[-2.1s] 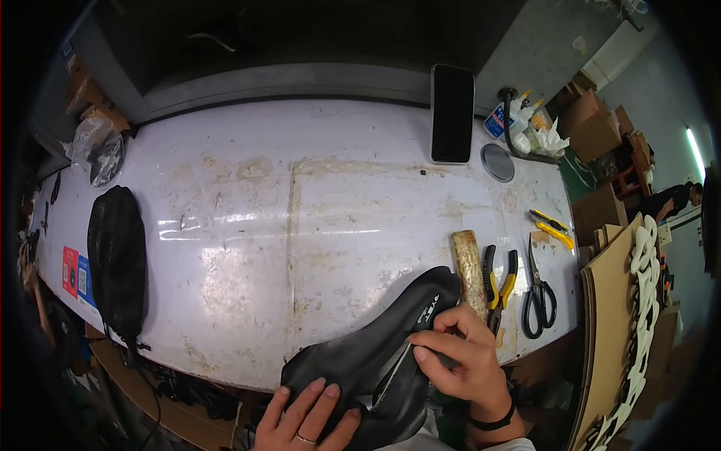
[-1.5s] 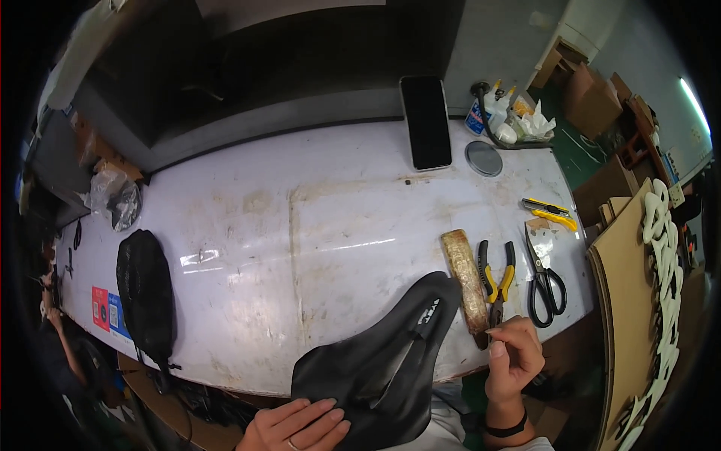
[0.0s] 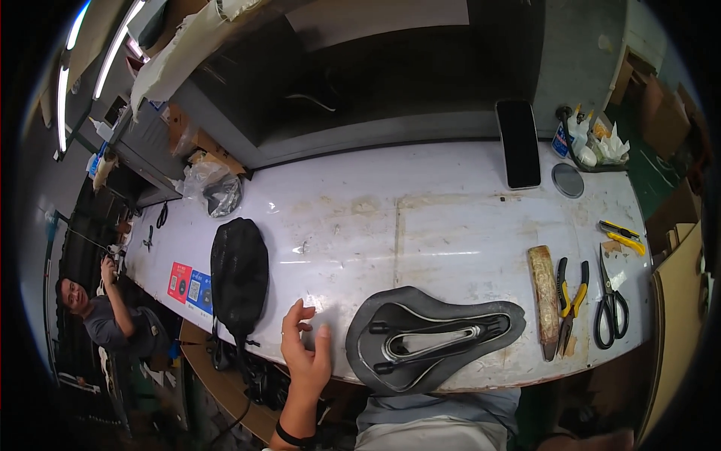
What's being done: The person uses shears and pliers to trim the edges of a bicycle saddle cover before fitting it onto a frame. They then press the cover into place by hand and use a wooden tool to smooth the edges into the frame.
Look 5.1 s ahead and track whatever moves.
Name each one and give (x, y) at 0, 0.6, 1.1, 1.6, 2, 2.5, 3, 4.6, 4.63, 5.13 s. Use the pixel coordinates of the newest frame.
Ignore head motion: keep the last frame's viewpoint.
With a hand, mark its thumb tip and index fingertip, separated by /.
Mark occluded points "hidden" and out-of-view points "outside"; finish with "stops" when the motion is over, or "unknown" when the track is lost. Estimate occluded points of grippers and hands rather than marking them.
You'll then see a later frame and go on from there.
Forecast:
pliers with yellow and black handles: (569, 309) (569, 309) (569, 309) (580, 291) (621, 302) (590, 332) (590, 335) (589, 307) (590, 307) (598, 328)
left hand: (324, 328)/(301, 300) (313, 318)/(298, 297) (321, 320)/(312, 304) (326, 319)/(317, 305) (331, 320)/(322, 307) (327, 323)/(320, 309) (327, 322)/(320, 309) (338, 321)/(313, 290) (340, 321)/(314, 289) (332, 313)/(309, 286)

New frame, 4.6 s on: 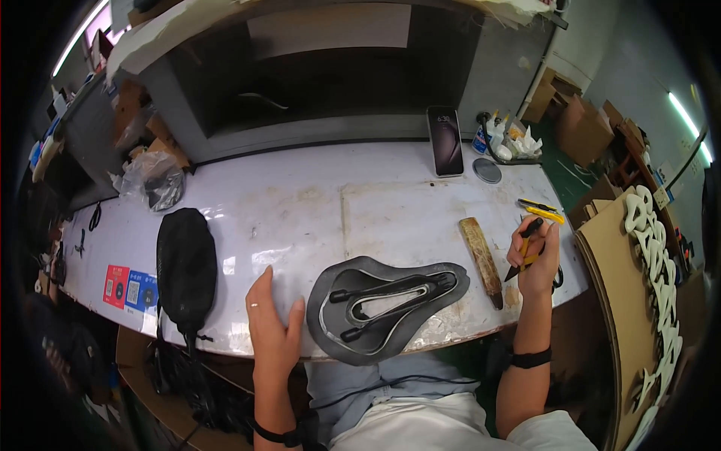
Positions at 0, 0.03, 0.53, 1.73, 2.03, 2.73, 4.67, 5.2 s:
black bicycle saddle with cover: (381, 306) (381, 306) (381, 306) (392, 311) (388, 317) (384, 316) (393, 325) (396, 327)
pliers with yellow and black handles: (524, 254) (524, 254) (546, 270) hidden hidden (410, 321) (464, 283) (483, 288)
left hand: (295, 305)/(268, 273) (296, 304)/(269, 273) (286, 299)/(262, 272) (431, 333)/(423, 293) (431, 337)/(426, 298) (426, 323)/(433, 295) (444, 345)/(432, 333) (448, 348)/(440, 334)
right hand: (556, 221)/(523, 231) (556, 220)/(523, 230) (562, 243)/(531, 245) (548, 393)/(512, 350) (479, 404)/(450, 362) (457, 401)/(446, 358) (550, 298)/(504, 321) (565, 270)/(533, 310)

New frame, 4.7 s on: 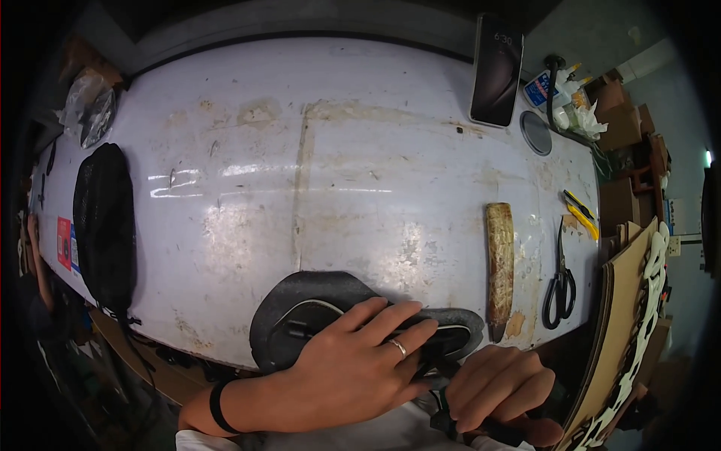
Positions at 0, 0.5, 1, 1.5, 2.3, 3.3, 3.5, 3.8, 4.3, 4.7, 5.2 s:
black bicycle saddle with cover: (355, 333) (359, 334) (358, 335) (359, 335) (354, 334) (355, 332) (356, 332) (356, 332) (366, 327) stops
pliers with yellow and black handles: (479, 404) (502, 378) (483, 403) (483, 406) (480, 403) (479, 394) (475, 395) (478, 399) (499, 356) (497, 358) (516, 362)
left hand: (416, 382)/(405, 361) (420, 384)/(414, 364) (409, 391)/(411, 363) (410, 387)/(412, 360) (417, 387)/(414, 362) (412, 387)/(408, 363) (414, 387)/(411, 362) (412, 387)/(411, 366) (415, 382)/(417, 355) (413, 380)/(420, 348) (415, 379)/(414, 347)
right hand: (567, 430)/(502, 412) (597, 363)/(538, 389) (569, 437)/(510, 410) (571, 421)/(509, 412) (575, 428)/(508, 414) (488, 404)/(518, 398) (483, 406)/(517, 395) outside/(511, 409) (589, 350)/(560, 343) (580, 368)/(564, 341) (602, 370)/(593, 324)

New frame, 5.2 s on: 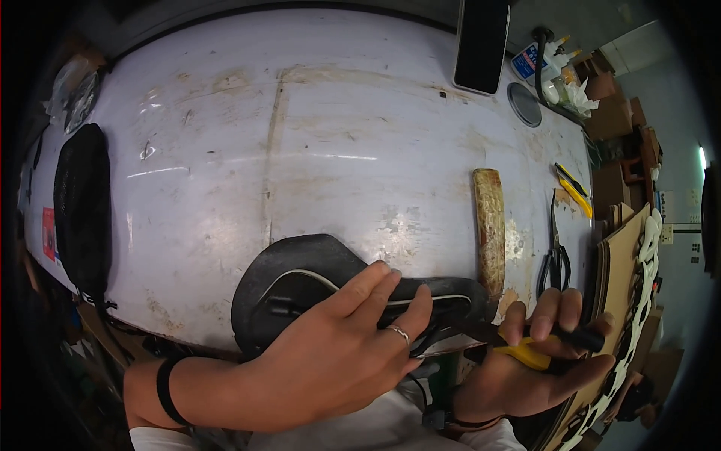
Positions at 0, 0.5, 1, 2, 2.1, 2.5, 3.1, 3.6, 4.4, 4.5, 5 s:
black bicycle saddle with cover: (349, 304) (347, 303) (349, 303) (358, 302) (359, 302) (357, 303) (361, 303) (369, 306) (384, 313) (372, 312) (343, 300)
pliers with yellow and black handles: (515, 344) (500, 350) (498, 344) (495, 349) (497, 346) (506, 327) (522, 349) (521, 348) (533, 373) (533, 374) (531, 382)
left hand: (401, 364)/(399, 328) (405, 365)/(402, 328) (407, 366)/(401, 329) (403, 364)/(408, 321) (403, 364)/(408, 321) (402, 364)/(407, 321) (405, 365)/(421, 321) (408, 368)/(419, 321) (382, 374)/(362, 351) (354, 367)/(335, 346) (346, 357)/(353, 286)
right hand: (610, 352)/(600, 298) (609, 360)/(553, 358) (616, 346)/(552, 351) (593, 384)/(542, 377) (596, 381)/(545, 375) (615, 309)/(563, 322) (614, 401)/(568, 395) (588, 403)/(539, 387) (554, 438)/(519, 389) (559, 427)/(513, 389) (552, 431)/(504, 390)

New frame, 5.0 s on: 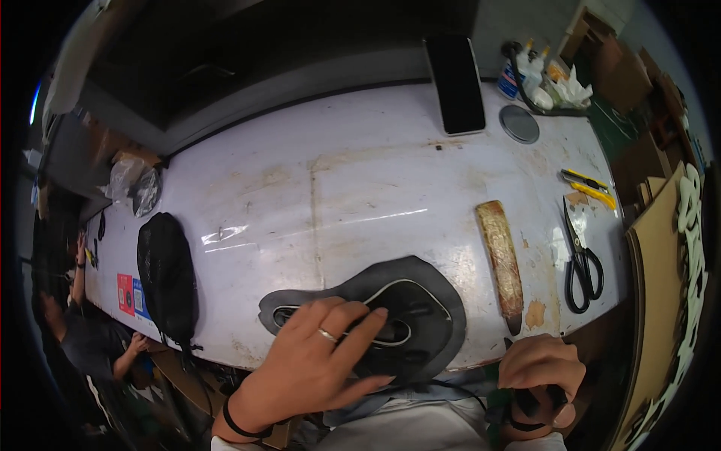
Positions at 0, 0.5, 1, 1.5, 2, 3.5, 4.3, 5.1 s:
black bicycle saddle with cover: (377, 325) (390, 338) (382, 339) (392, 343) (402, 341) (408, 340) (414, 344) (417, 346)
pliers with yellow and black handles: (535, 383) (439, 406) (395, 416) (507, 368) (506, 372) (472, 395) (528, 368) (510, 392)
left hand: (384, 369)/(381, 314) (422, 371)/(412, 325) (416, 361)/(412, 323) (438, 372)/(430, 332) (436, 383)/(426, 368) (444, 380)/(441, 359) (446, 384)/(444, 355) (432, 382)/(439, 348)
right hand: (557, 431)/(511, 391) outside outside/(414, 431) (610, 340)/(544, 375) (607, 368)/(541, 387) outside/(493, 425) (625, 342)/(558, 362) (599, 401)/(537, 395)

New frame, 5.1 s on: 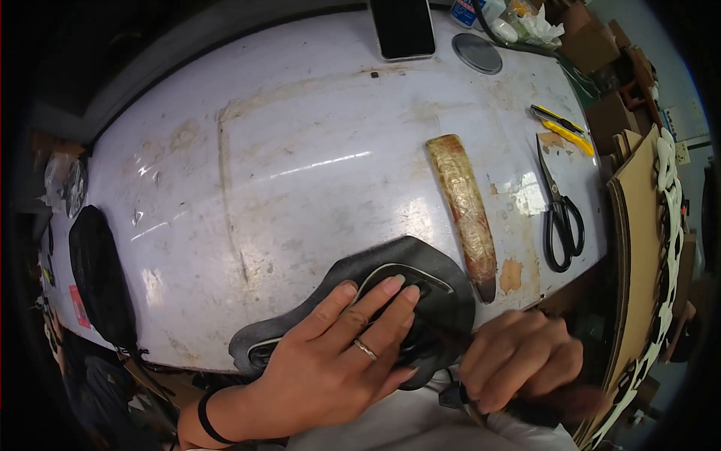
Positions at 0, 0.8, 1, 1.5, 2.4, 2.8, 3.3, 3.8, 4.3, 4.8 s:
black bicycle saddle with cover: (370, 327) (372, 326) (369, 325) (363, 329) (353, 327) (363, 322) (366, 326) (370, 324) stops
pliers with yellow and black handles: (496, 387) (456, 411) (469, 409) (491, 393) (498, 346) (494, 347) (501, 359) (500, 356) (499, 345) (476, 364)
left hand: (395, 369)/(397, 327) (400, 371)/(409, 335) (403, 368)/(408, 333) (388, 381)/(365, 327) (413, 384)/(387, 339) (418, 360)/(390, 333) (413, 370)/(402, 351) (404, 368)/(406, 349) (408, 368)/(407, 353) (408, 373)/(410, 347)
right hand: (607, 396)/(530, 388) outside/(480, 422) outside/(498, 411) (550, 449)/(527, 387) (615, 360)/(577, 278) (622, 325)/(554, 312) (628, 367)/(546, 387) (610, 383)/(521, 402) (629, 351)/(541, 383) (584, 445)/(498, 429)

